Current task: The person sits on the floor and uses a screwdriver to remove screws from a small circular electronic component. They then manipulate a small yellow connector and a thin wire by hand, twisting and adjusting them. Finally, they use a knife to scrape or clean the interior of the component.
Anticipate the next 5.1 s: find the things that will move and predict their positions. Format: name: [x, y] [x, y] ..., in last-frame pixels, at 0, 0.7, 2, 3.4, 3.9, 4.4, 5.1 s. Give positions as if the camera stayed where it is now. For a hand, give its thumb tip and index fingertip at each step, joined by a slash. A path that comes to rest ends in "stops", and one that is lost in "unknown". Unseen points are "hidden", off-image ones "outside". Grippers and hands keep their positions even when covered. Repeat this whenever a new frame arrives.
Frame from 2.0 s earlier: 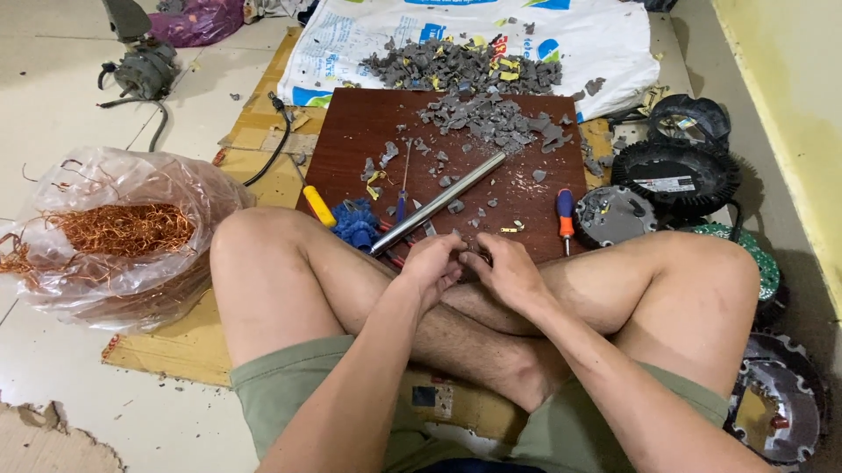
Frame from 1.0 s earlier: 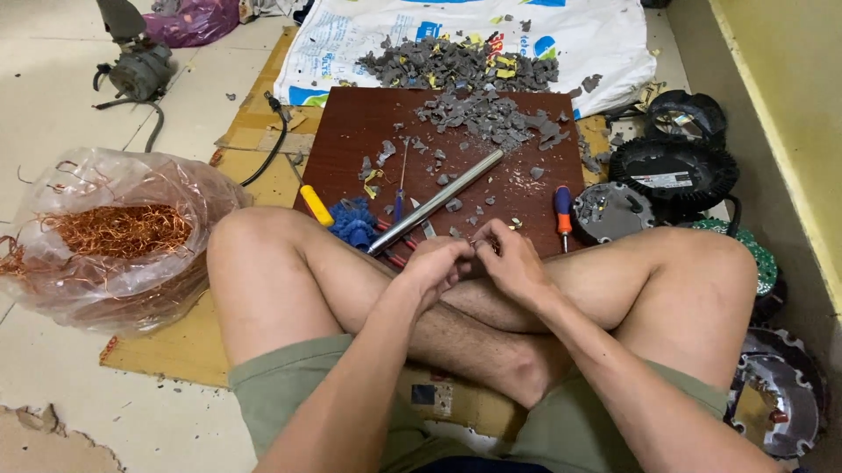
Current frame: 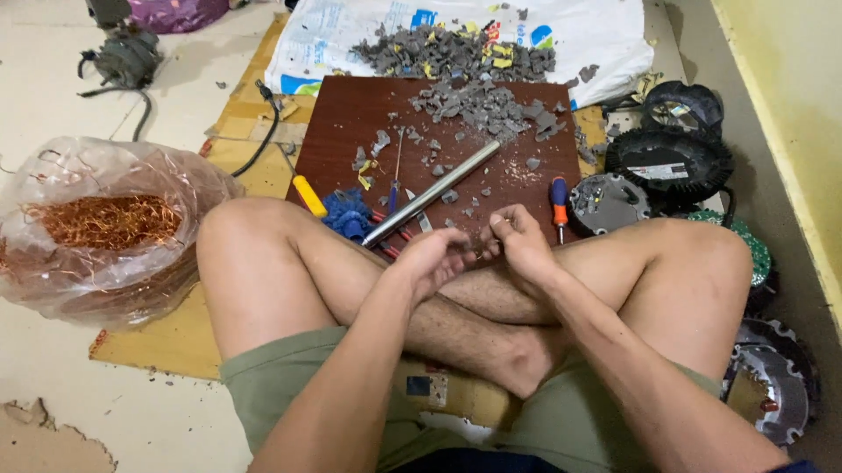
left hand: [466, 237]/[465, 235] [458, 236]/[454, 235] [467, 242]/[469, 236] [478, 235]/[473, 243] [456, 223]/[456, 231] [472, 228]/[465, 234] [457, 230]/[456, 235]
right hand: [498, 216]/[494, 217] [465, 246]/[473, 254] [475, 243]/[471, 236] [499, 225]/[501, 243] [485, 224]/[489, 221] [481, 227]/[484, 240] [458, 250]/[466, 248]

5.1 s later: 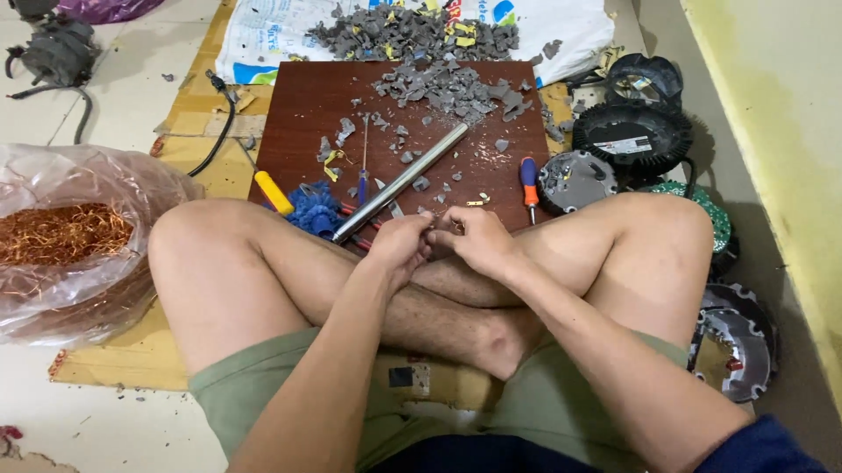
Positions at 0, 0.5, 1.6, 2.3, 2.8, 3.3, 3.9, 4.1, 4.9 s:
left hand: [429, 217]/[428, 222] [443, 213]/[439, 221] [443, 225]/[444, 224] [426, 222]/[417, 209] [397, 215]/[393, 197] [373, 220]/[386, 201] [386, 219]/[401, 205] [390, 207]/[403, 206] [409, 220]/[414, 221]
right hand: [431, 237]/[439, 235] [459, 204]/[460, 216] [453, 222]/[462, 230] [473, 179]/[481, 186] [443, 221]/[441, 212] [466, 198]/[473, 195] [458, 210]/[475, 209] [478, 185]/[482, 192] [468, 236]/[480, 221]

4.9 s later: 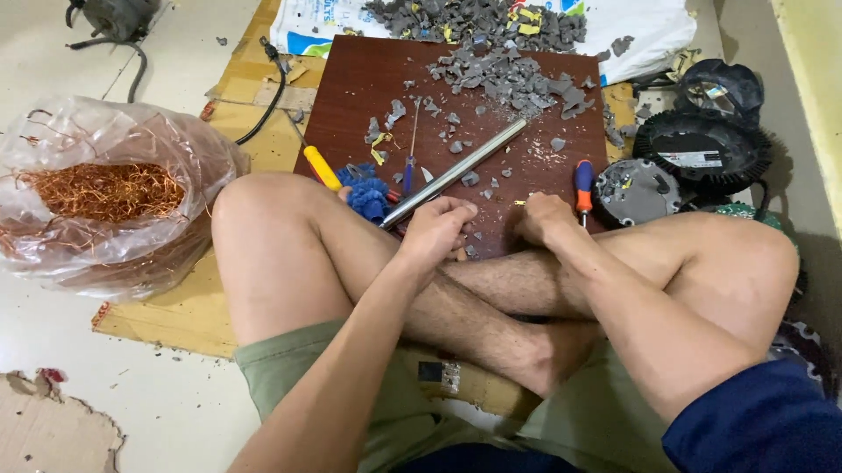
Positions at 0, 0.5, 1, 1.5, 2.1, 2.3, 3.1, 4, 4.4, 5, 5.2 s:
small copper-wound coil component: hidden hidden hidden hidden hidden hidden hidden [508, 208] [503, 213] [501, 224] [500, 224]
left hand: [472, 210]/[475, 211] [477, 201]/[481, 227] [444, 177]/[457, 211] [465, 194]/[450, 211] [139, 183]/[124, 232] [143, 154]/[119, 158] [474, 139]/[455, 168] [507, 220]/[503, 203] [496, 217]/[504, 211] [501, 208]/[499, 216] [497, 207]/[493, 217]
right hand: [518, 231]/[531, 217] [517, 172]/[521, 178] [449, 196]/[451, 203] [462, 202]/[443, 193] [491, 207]/[488, 207] [495, 201]/[485, 203] [509, 211]/[504, 201] [513, 216]/[515, 200] [514, 213]/[513, 208] [512, 228]/[508, 232] [510, 233]/[509, 232]

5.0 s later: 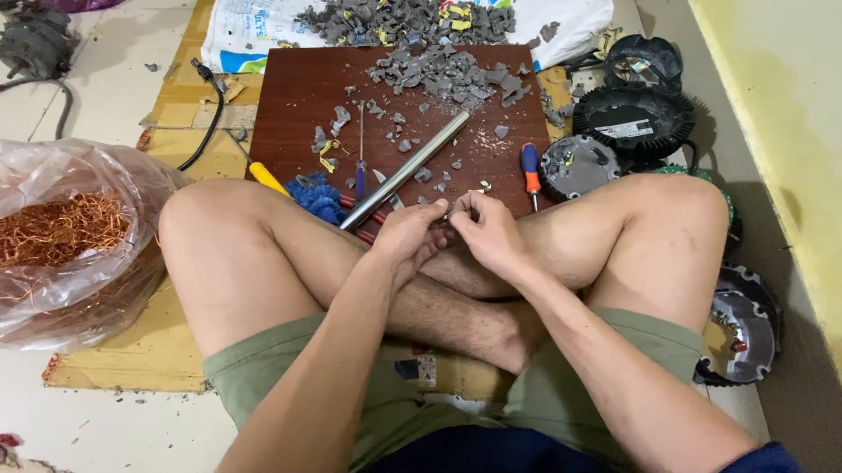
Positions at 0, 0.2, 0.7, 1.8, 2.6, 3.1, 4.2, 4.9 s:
left hand: [444, 202]/[445, 210] [441, 201]/[440, 212] [439, 197]/[435, 205] [448, 204]/[442, 212] [452, 208]/[450, 211] [452, 206]/[451, 215] [447, 212]/[449, 212] [462, 207]/[455, 214]
right hand: [456, 219]/[453, 224] [455, 224]/[454, 224] [443, 223]/[449, 208] [452, 216]/[454, 210] [457, 224]/[461, 220] [461, 220]/[470, 217] [454, 237]/[467, 242] [464, 221]/[475, 235]

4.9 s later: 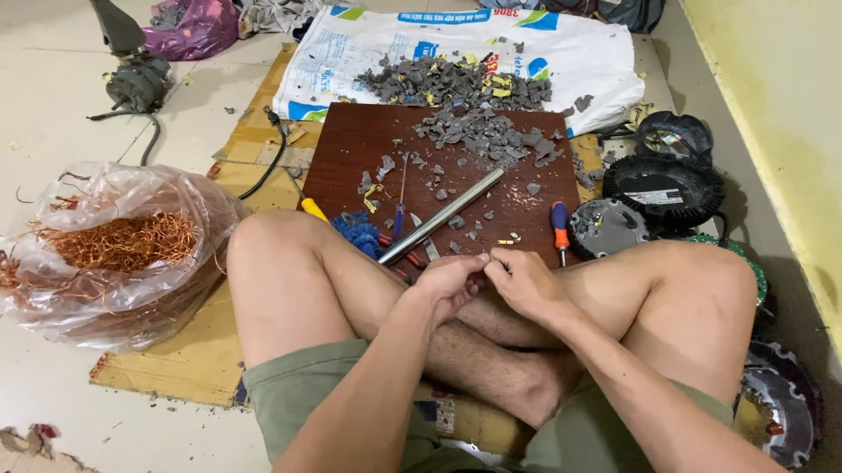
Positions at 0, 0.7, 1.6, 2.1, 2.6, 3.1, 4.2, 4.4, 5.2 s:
small copper-wound coil component: [484, 264] [493, 266] [478, 253] [479, 256] [490, 256] [495, 258] [483, 255] [481, 250] [470, 249]
left hand: [489, 252]/[481, 258] [498, 256]/[488, 261] [480, 244]/[469, 250] [479, 247]/[467, 248] [489, 245]/[485, 245] [490, 258]/[491, 239] [474, 255]/[482, 243] [476, 251]/[478, 243] [469, 254]/[471, 247]
right hand: [490, 265]/[500, 279] [517, 226]/[519, 239] [470, 262]/[488, 264] [490, 254]/[497, 267] [519, 222]/[534, 240] [546, 204]/[550, 226] [478, 271]/[483, 257] [485, 261]/[488, 257] [513, 223]/[511, 226]

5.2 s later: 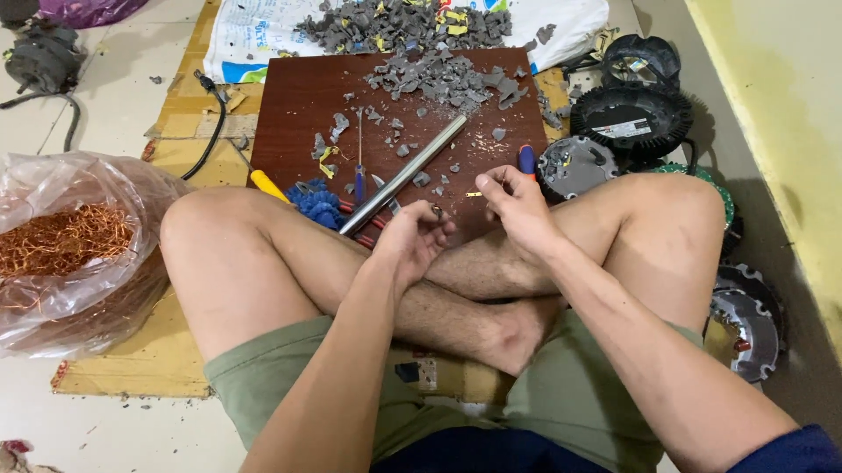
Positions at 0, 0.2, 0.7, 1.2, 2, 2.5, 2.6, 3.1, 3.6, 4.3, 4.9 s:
small copper-wound coil component: [437, 212] [436, 209] [459, 224] [453, 228] [447, 213] [466, 223] [466, 227] [437, 214] [440, 218] [457, 221] [453, 216]
left hand: [436, 217]/[438, 208] [431, 212]/[439, 198] [455, 223]/[453, 210] [456, 212]/[452, 224] [444, 206]/[439, 202] [467, 217]/[464, 215] [465, 220]/[462, 218] [435, 210]/[425, 205] [442, 207]/[430, 203] [460, 210]/[456, 212] [453, 203]/[448, 211]
right hand: [478, 178]/[477, 182] [482, 175]/[483, 183] [501, 159]/[506, 165] [503, 153]/[509, 155] [450, 223]/[460, 223] [468, 184]/[478, 198] [470, 185]/[485, 197] [447, 231]/[443, 211] [447, 223]/[452, 205] [466, 180]/[463, 197] [513, 155]/[504, 175]

